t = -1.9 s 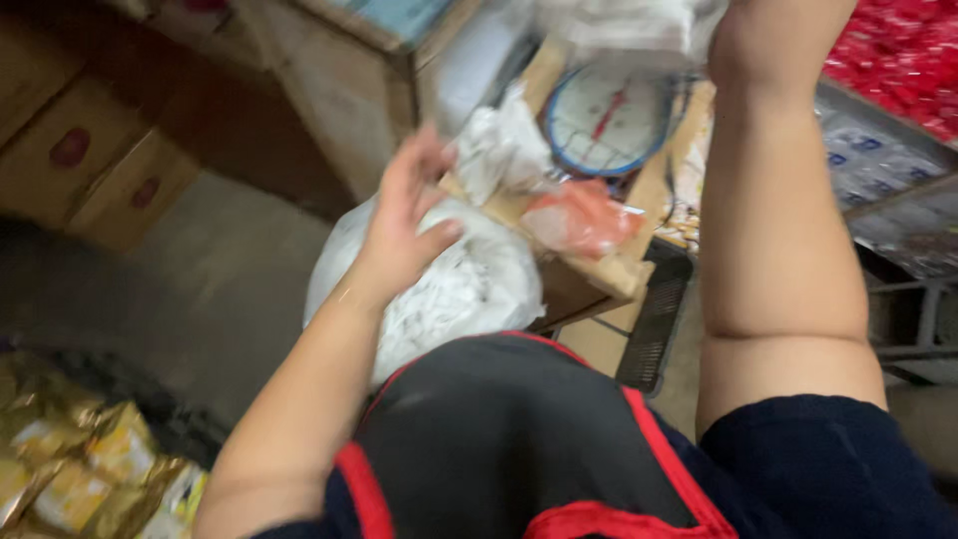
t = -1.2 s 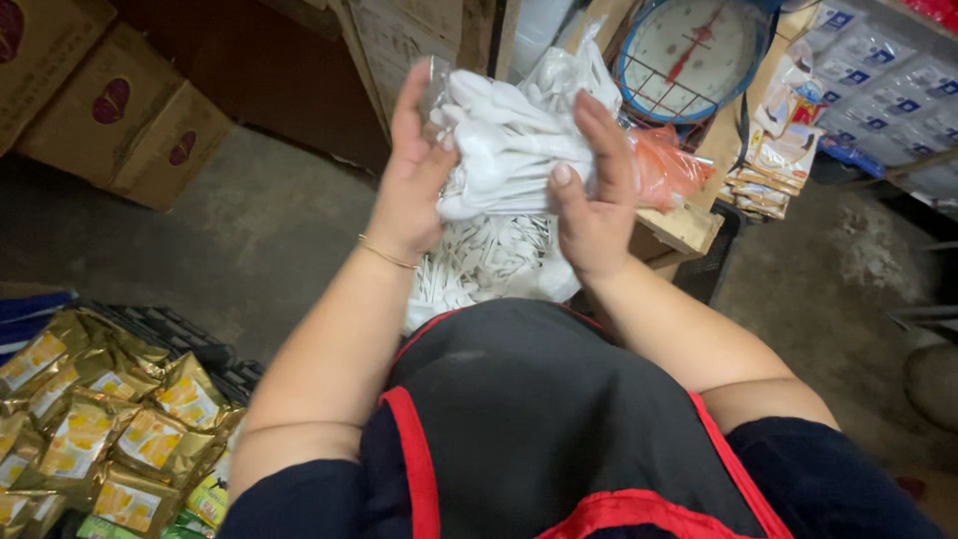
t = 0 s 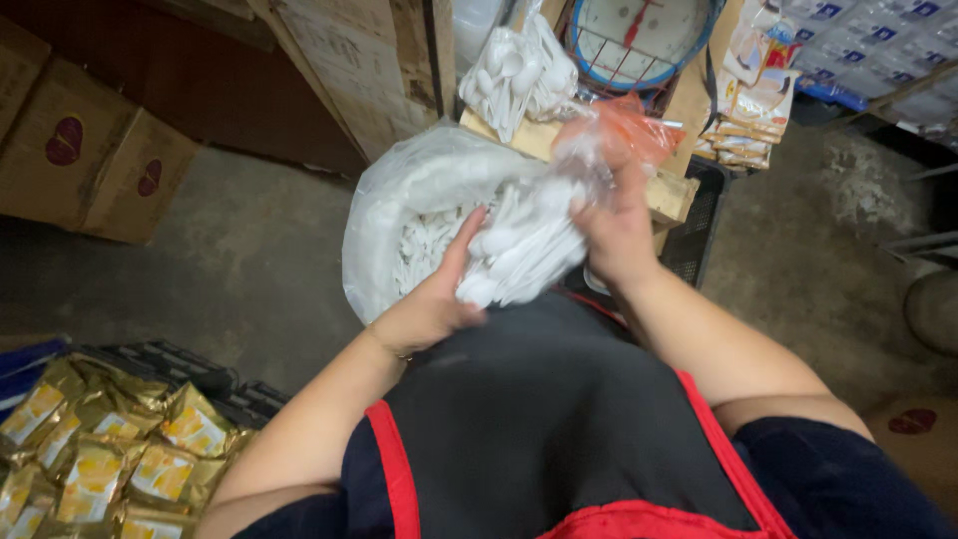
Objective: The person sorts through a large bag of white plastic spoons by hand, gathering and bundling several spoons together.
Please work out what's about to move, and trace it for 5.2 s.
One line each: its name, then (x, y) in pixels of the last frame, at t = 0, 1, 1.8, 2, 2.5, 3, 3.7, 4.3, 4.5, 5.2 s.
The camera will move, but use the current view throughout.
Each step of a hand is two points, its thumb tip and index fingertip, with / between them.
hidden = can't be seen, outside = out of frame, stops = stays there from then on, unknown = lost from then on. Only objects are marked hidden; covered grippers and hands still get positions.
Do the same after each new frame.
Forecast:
clear bag filled with white spoons: (527, 237) (492, 230) (493, 264) (475, 244) (497, 252) (507, 282) (493, 187) (527, 268) (537, 256) (534, 311)
left hand: (493, 306)/(486, 206) (441, 224)/(447, 189) (452, 247)/(461, 228) (440, 238)/(453, 203) (447, 257)/(463, 228) (508, 223)/(523, 184) (417, 150)/(451, 159) (537, 281)/(560, 263) (532, 293)/(540, 251) (565, 288)/(572, 269)
right hand: (562, 205)/(574, 140) (519, 209)/(518, 172) (525, 218)/(517, 207) (493, 261)/(510, 180) (521, 222)/(521, 207) (452, 256)/(464, 218) (529, 209)/(557, 133) (527, 264)/(527, 235) (524, 275)/(531, 248) (572, 275)/(523, 241)

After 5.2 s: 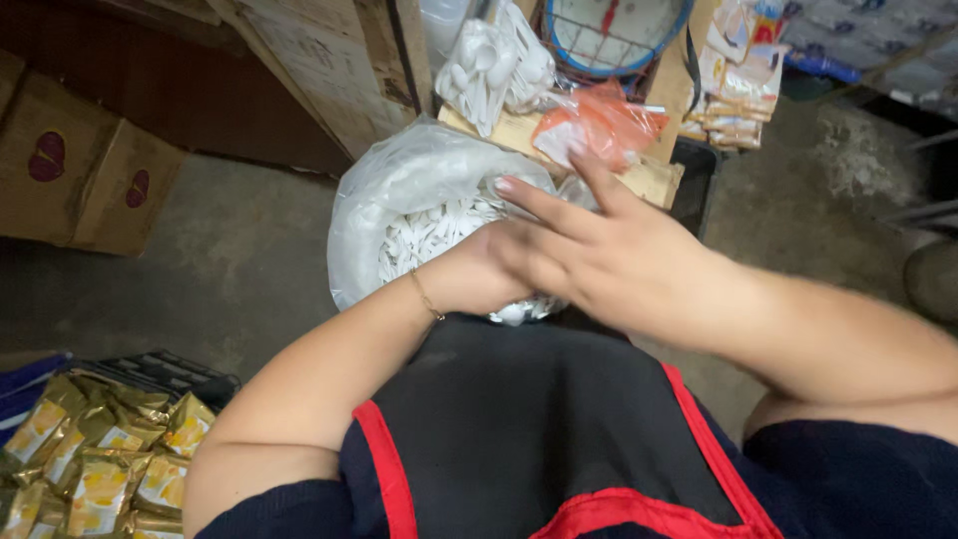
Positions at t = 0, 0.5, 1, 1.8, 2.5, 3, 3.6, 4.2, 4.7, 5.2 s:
clear bag filled with white spoons: (524, 307) (510, 223) (497, 254) (491, 224) (491, 240) (564, 219) outside outside stops
small clear plastic bag: hidden hidden hidden hidden hidden hidden hidden (603, 105) (571, 120) (577, 121)
left hand: (556, 281)/(563, 262) (492, 202)/(485, 189) (484, 191)/(487, 180) (463, 182)/(465, 166) (468, 209)/(482, 199) (534, 201)/(544, 193) (428, 246)/(393, 213) (460, 240)/(449, 216) (538, 183)/(535, 159) (554, 176)/(549, 154)
right hand: (560, 270)/(508, 238) (548, 208)/(554, 227) (518, 176)/(512, 169) (476, 187)/(491, 167) (486, 221)/(486, 206) (558, 195)/(548, 145) outside (573, 151)/(567, 134) (590, 97)/(596, 93) (597, 98)/(599, 100)

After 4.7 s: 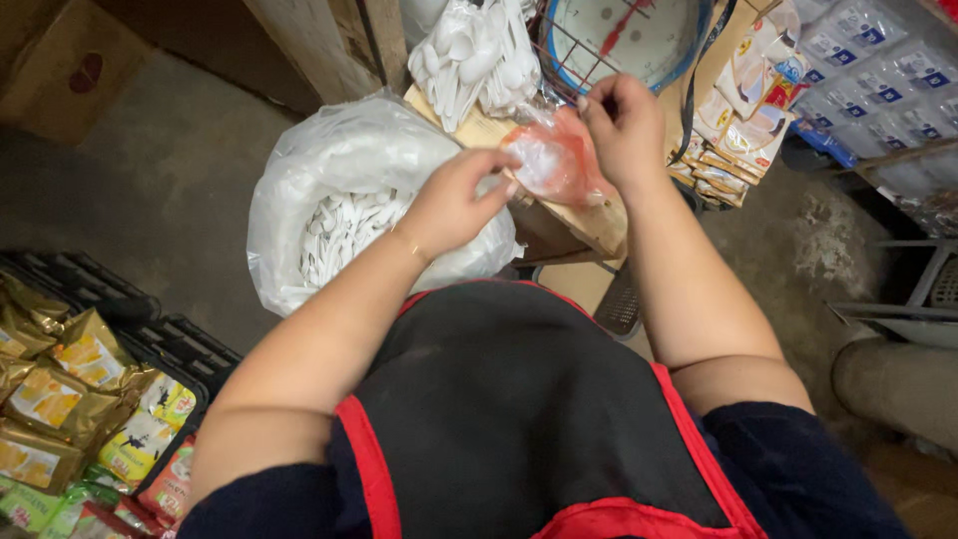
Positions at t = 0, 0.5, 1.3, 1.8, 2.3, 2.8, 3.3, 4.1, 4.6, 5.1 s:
small clear plastic bag: (557, 132) (563, 134) (649, 195) (540, 173) (468, 242) (448, 240) (438, 245) (453, 243) (427, 245) (262, 248)
left hand: (509, 191)/(511, 165) (528, 185)/(529, 162) (560, 252)/(560, 174) (439, 236)/(434, 245) (454, 269)/(444, 261) (425, 248)/(420, 243) (429, 267)/(407, 267) (442, 272)/(432, 253) (395, 259)/(419, 238) (247, 264)/(249, 209)
right hand: (580, 114)/(587, 111) (588, 115)/(589, 118) (736, 126)/(727, 141) (677, 133)/(669, 130) (487, 240)/(484, 233) (475, 224)/(484, 204) (469, 223)/(471, 209) (461, 225)/(460, 190) (466, 235)/(448, 206) (392, 241)/(379, 233)

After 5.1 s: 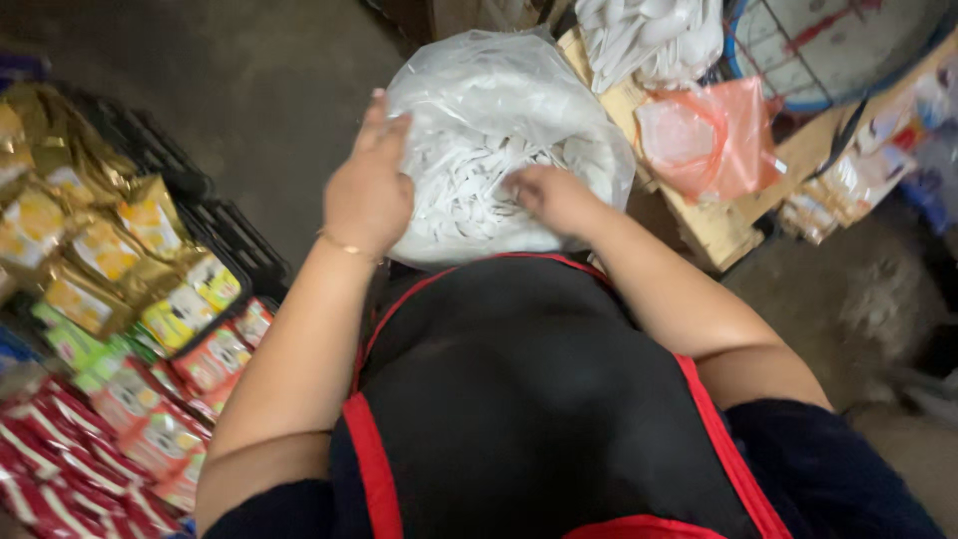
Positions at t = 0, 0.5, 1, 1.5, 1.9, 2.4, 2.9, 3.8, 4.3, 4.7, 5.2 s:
small clear plastic bag: (412, 165) (280, 146) (250, 164) (316, 178) (389, 177) (374, 174) (367, 185) (370, 180) (381, 178) (386, 181) (394, 184)
white plastic spoon: hidden hidden hidden hidden (483, 130) (444, 124) (387, 177) hidden hidden hidden hidden
white plastic spoon: hidden hidden hidden hidden hidden hidden hidden hidden (470, 144) (415, 170) hidden
left hand: (394, 176)/(411, 120) (260, 164)/(261, 121) (238, 183)/(244, 145) (298, 190)/(313, 155) (358, 188)/(376, 160) (347, 184)/(358, 154) (344, 172)/(366, 139) (338, 183)/(369, 176) (350, 194)/(364, 181) (361, 191)/(386, 149) (352, 198)/(389, 160)
right hand: (522, 193)/(511, 181) (482, 163)/(482, 161) (461, 109)/(461, 97) (464, 146)/(465, 129) (477, 140)/(479, 129) (439, 138)/(445, 124) (378, 185)/(380, 170) (422, 175)/(422, 168) (466, 152)/(480, 137) (425, 169)/(429, 161) (487, 185)/(495, 172)

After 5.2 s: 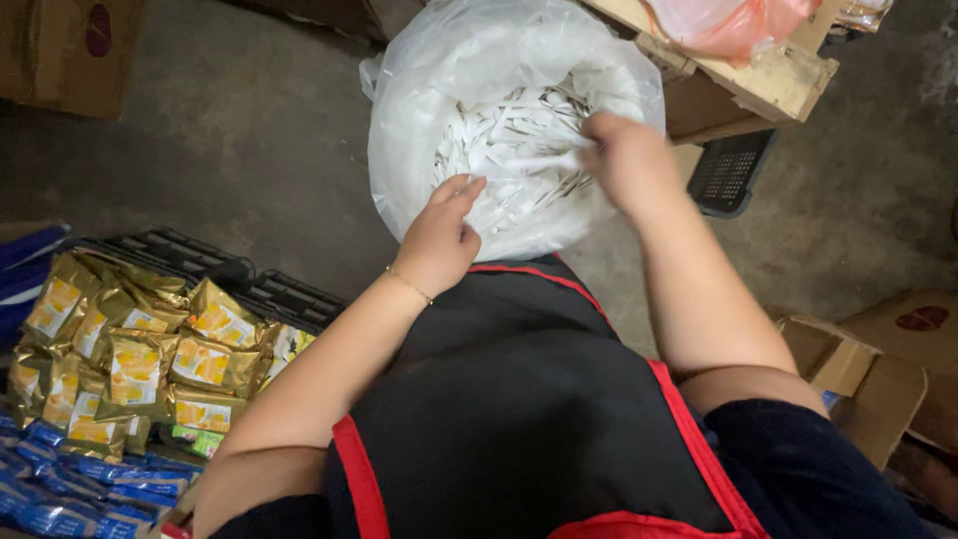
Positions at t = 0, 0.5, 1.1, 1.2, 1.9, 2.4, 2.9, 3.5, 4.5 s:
white plastic spoon: (551, 160) (514, 169) hidden hidden hidden hidden hidden hidden hidden
right hand: (581, 161)/(582, 144) (553, 183)/(547, 169) (546, 184)/(540, 165) (571, 166)/(572, 148) (538, 152)/(532, 142) (529, 160)/(524, 148) (537, 123)/(536, 114) (546, 157)/(543, 149) (517, 195)/(499, 181)

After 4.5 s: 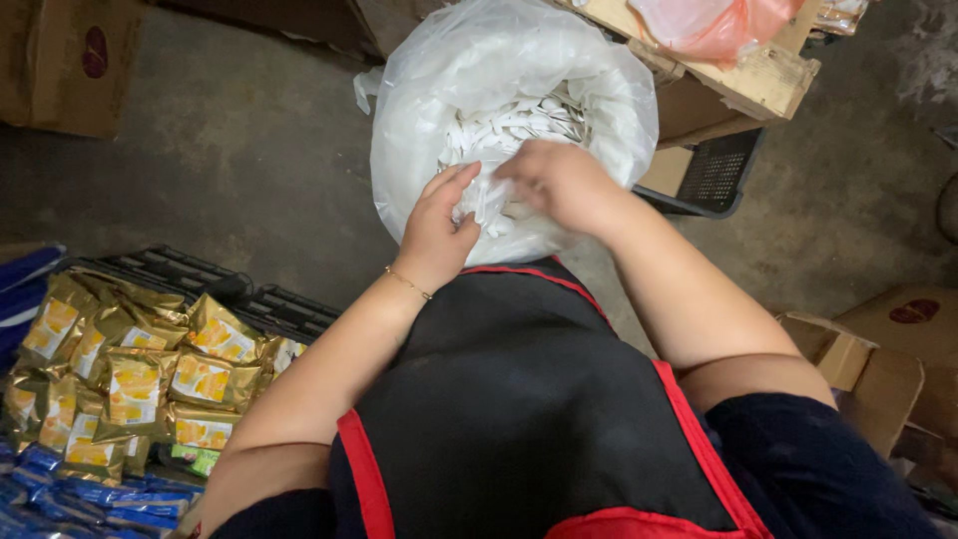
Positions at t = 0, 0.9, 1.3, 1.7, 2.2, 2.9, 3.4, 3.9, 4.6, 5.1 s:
small clear plastic bag: (491, 204) (479, 211) (487, 210) (481, 213) (483, 214) (470, 195) (472, 202) (474, 195) (494, 209) (469, 233)
white plastic spoon: hidden hidden hidden hidden hidden (487, 163) (478, 186) hidden hidden hidden
left hand: (470, 219)/(476, 168) (457, 228)/(469, 183) (462, 229)/(471, 180) (456, 232)/(467, 183) (465, 225)/(478, 184) (458, 210)/(459, 182) (456, 205)/(457, 180) (467, 207)/(467, 167) (478, 204)/(485, 181) (456, 224)/(459, 222)
right hand: (519, 192)/(501, 178) (554, 143)/(552, 134) (515, 159)/(512, 145) (565, 146)/(556, 137) (521, 148)/(524, 142) (517, 154)/(509, 143) (507, 178)/(494, 169) (531, 172)/(528, 167) (522, 200)/(513, 194) (494, 101)/(490, 83)

